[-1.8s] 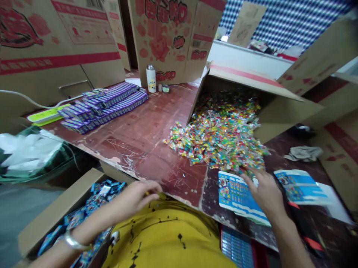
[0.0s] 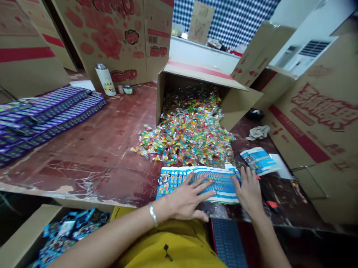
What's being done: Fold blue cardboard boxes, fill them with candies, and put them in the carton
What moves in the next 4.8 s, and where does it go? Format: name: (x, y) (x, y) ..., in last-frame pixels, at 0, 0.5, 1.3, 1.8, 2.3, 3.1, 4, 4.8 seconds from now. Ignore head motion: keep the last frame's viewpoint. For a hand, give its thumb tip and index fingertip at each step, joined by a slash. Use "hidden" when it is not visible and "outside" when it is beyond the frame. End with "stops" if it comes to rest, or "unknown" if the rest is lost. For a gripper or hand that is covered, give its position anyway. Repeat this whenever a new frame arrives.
stack of flat blue box blanks: (202, 185) (198, 185) (193, 198) (192, 208) stops
small blue candy box: hidden hidden (155, 178) (156, 181) (155, 177) (144, 181) (140, 196) (127, 207)
left hand: (207, 224)/(215, 193) (202, 219)/(210, 189) (162, 234)/(163, 192) unknown
right hand: (231, 178)/(240, 168) (211, 184)/(215, 170) (155, 166)/(155, 167) (156, 168)/(157, 169) (156, 166)/(155, 168) (149, 178)/(150, 173) (142, 180)/(148, 178) (133, 172)/(131, 176)

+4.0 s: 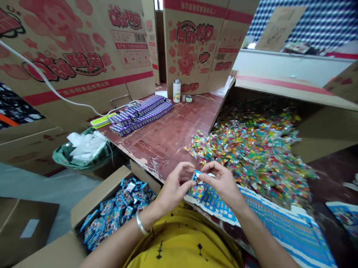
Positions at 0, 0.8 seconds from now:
small blue candy box: (197, 186) (184, 190)
left hand: (198, 184)/(195, 170) (185, 182)/(183, 174)
right hand: (201, 174)/(204, 175) (193, 165)/(189, 168)

